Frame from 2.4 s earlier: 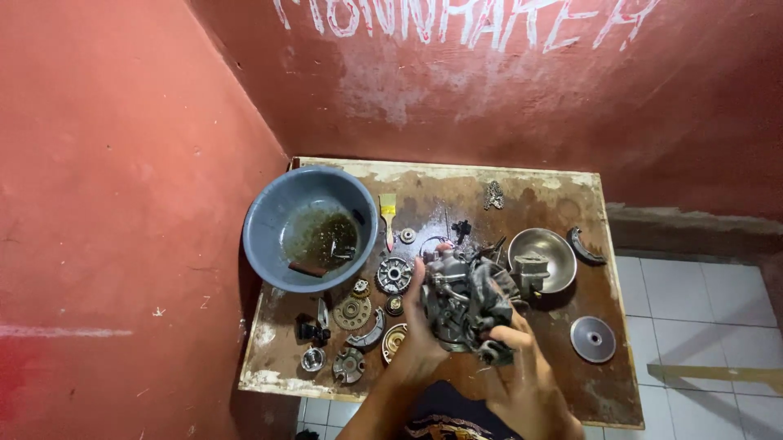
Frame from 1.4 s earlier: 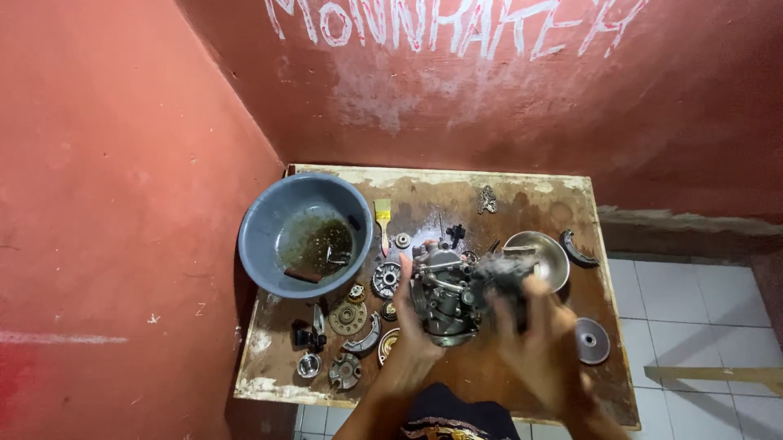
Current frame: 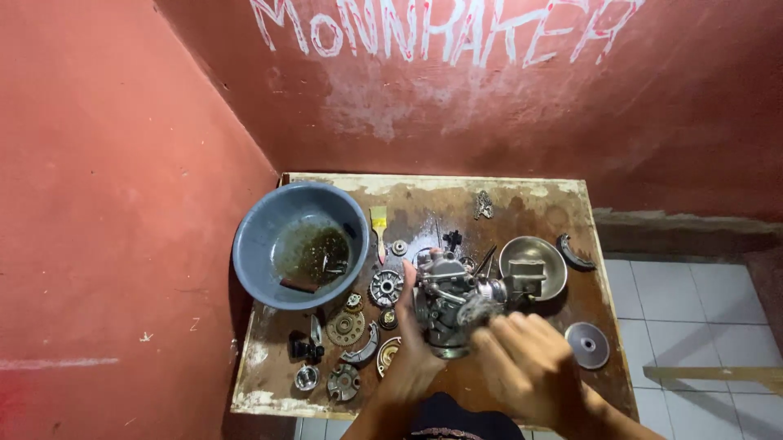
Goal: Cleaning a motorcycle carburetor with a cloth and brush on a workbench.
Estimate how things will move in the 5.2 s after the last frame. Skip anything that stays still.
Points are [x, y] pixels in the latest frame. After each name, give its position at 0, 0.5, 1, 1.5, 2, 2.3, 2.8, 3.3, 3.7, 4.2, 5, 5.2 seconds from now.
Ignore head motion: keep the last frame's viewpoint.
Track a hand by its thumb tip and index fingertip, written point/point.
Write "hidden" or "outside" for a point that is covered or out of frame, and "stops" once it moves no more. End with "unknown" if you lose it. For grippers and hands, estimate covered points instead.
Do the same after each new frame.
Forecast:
metal motorcycle carburetor: [450, 303] [452, 320] [449, 331] [460, 320] [451, 310] [453, 298] [449, 296] [449, 280] [449, 276] [447, 278] [455, 294] [461, 285]
dark gray cleaning cloth: [482, 320] [482, 304] [471, 316] [482, 214] [494, 274] [503, 272] [490, 300] [446, 329] [482, 316] [467, 328] [497, 291] [463, 318]
left hand: [404, 264]/[438, 255] [413, 269]/[456, 262] [415, 273]/[471, 275] [417, 270]/[468, 278] [413, 263]/[453, 246] [408, 259]/[448, 247] [401, 261]/[438, 242] [398, 260]/[431, 239] [395, 265]/[437, 261] [389, 263]/[438, 287] [402, 265]/[442, 242] [400, 267]/[437, 253]
right hand: [497, 326]/[493, 318] [516, 308]/[517, 296] [473, 281]/[477, 264] [487, 235]/[474, 219] [498, 307]/[499, 296] [521, 297]/[522, 292] [481, 329]/[488, 324] [451, 354]/[467, 355] [506, 301]/[517, 305] [468, 348]/[478, 343] [484, 308]/[496, 303] [483, 309]/[498, 311]

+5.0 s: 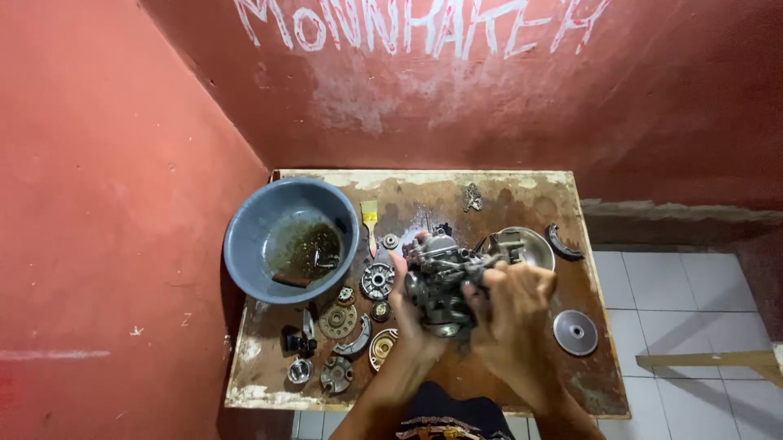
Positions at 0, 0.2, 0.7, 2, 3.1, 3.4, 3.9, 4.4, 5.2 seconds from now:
metal motorcycle carburetor: [440, 284] [446, 274] [449, 274] [425, 255] [433, 253] [435, 256] [437, 263] [449, 306] [435, 301]
dark gray cleaning cloth: [480, 279] [448, 306] [461, 313] [424, 358] [453, 317] [451, 315] [443, 350] [484, 238] [488, 255]
left hand: [388, 257]/[426, 233] [386, 259]/[421, 243] [389, 270]/[432, 256] [405, 261]/[408, 241] [418, 265]/[416, 244] [418, 262]/[418, 243] [417, 268]/[419, 250] [416, 274]/[439, 267] [408, 279]/[425, 252]
right hand: [467, 295]/[479, 290] [467, 296]/[481, 298] [472, 282]/[477, 275] [437, 351]/[435, 323] [454, 309]/[454, 296] [453, 306]/[457, 300] [443, 324]/[443, 321] [498, 274]/[504, 259] [510, 246]/[500, 258]

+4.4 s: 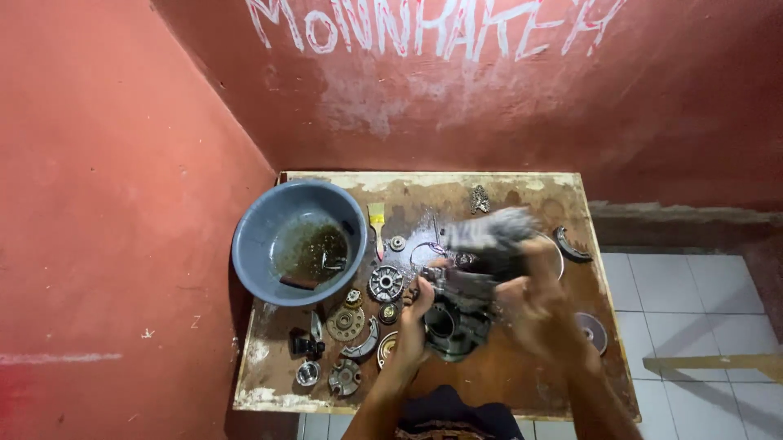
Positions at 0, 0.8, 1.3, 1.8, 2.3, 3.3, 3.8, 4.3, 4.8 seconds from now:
metal motorcycle carburetor: [455, 310] [441, 305] [436, 287] [422, 297] [427, 299] [425, 301] [424, 306] [426, 300] [430, 305]
dark gray cleaning cloth: [492, 242] [496, 260] [439, 309] [480, 309] [480, 285] [477, 286] [462, 314] [463, 350] [486, 293]
left hand: [423, 278]/[446, 270] [415, 283]/[431, 255] [378, 270]/[410, 247] [362, 277]/[390, 254] [375, 277]/[407, 258] [374, 278]/[406, 259] [377, 278]/[406, 261] [374, 277]/[405, 259] [381, 278]/[412, 260]
right hand: [507, 279]/[512, 264] [519, 250]/[509, 263] [455, 336]/[470, 298] [477, 312]/[489, 278] [492, 288]/[493, 266] [486, 284]/[486, 275] [473, 317]/[469, 303] [454, 348]/[445, 328] [492, 295]/[498, 294]

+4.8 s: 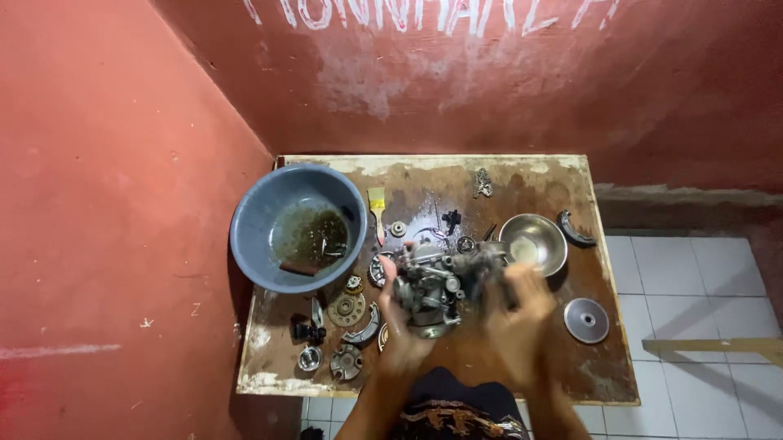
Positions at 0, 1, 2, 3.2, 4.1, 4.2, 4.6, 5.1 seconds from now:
metal motorcycle carburetor: [429, 288] [426, 284] [432, 290] [438, 259] [418, 274] [421, 278] [432, 310] [431, 321]
dark gray cleaning cloth: [487, 276] [457, 320] [496, 284] [457, 286] [481, 284] [531, 253] [502, 254] [494, 273]
left hand: [380, 261]/[411, 243] [379, 254]/[413, 244] [386, 257]/[423, 247] [381, 252]/[425, 246] [375, 274]/[427, 249] [381, 270]/[421, 251] [374, 292]/[416, 281] [373, 309]/[416, 298]
right hand: [492, 278]/[499, 278] [458, 323]/[456, 316] [506, 278]/[512, 281] [474, 297]/[478, 293] [492, 280]/[489, 276] [537, 258]/[540, 250] [519, 240]/[526, 238] [490, 280]/[489, 268]

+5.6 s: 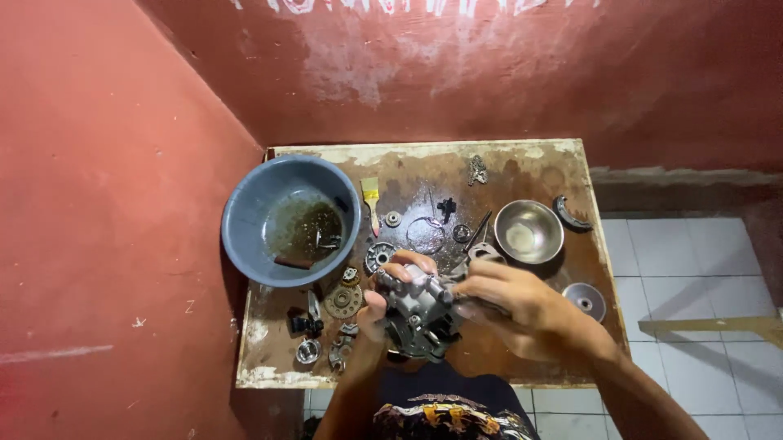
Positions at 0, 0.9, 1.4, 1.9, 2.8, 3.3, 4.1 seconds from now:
metal motorcycle carburetor: [420, 314] [419, 296] [420, 290] [413, 291] [427, 270] [432, 281] [435, 265]
dark gray cleaning cloth: [485, 306] [496, 301] [489, 311] [521, 265] [476, 266] [465, 283] [475, 299]
left hand: [368, 297]/[411, 285] [369, 257]/[399, 245] [374, 245]/[408, 236] [374, 245]/[402, 236] [375, 247]/[409, 232] [381, 249]/[416, 237] [377, 236]/[423, 230]
right hand: [465, 291]/[457, 282] [516, 276]/[509, 253] [516, 277]/[486, 266] [502, 296]/[517, 263] [479, 281]/[480, 272] [474, 292]/[468, 283] [430, 332]/[480, 270]

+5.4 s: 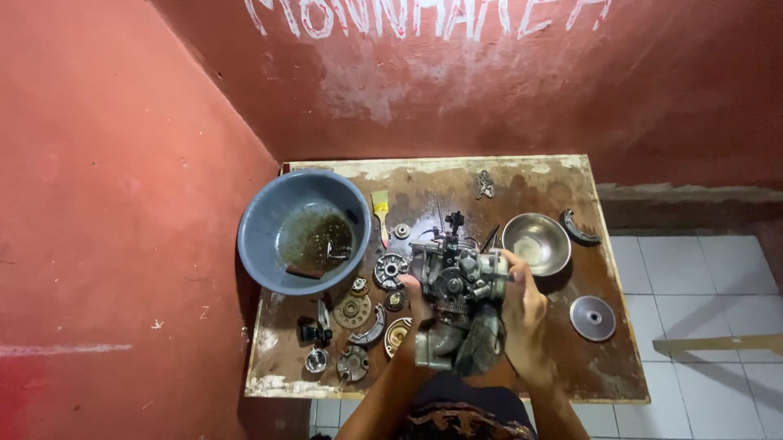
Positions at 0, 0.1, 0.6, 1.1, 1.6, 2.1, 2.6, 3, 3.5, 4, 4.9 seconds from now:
metal motorcycle carburetor: [455, 284] [455, 282] [462, 286] [451, 280] [450, 268] [449, 266] [451, 264] [452, 264] [458, 259] [466, 256] [455, 257]
dark gray cleaning cloth: [481, 342] [483, 336] [479, 339] [497, 328] [499, 290] [490, 291] [485, 302] [448, 334] [454, 315] [461, 314] [445, 322]
left hand: [437, 282]/[479, 247] [435, 283]/[480, 248] [409, 278]/[466, 246] [400, 258]/[454, 239] [400, 261]/[443, 237] [396, 257]/[449, 235] [401, 256]/[439, 236] [409, 266]/[446, 244] [419, 264]/[448, 242] [430, 258]/[460, 243] [417, 258]/[443, 238]
right hand: [522, 269]/[502, 251] [520, 264]/[506, 250] [516, 269]/[500, 242] [536, 276]/[530, 246] [474, 301]/[512, 271] [483, 326]/[480, 301] [493, 320]/[491, 306] [484, 330]/[469, 321] [479, 348]/[466, 327] [491, 332]/[471, 315] [462, 350]/[448, 339]

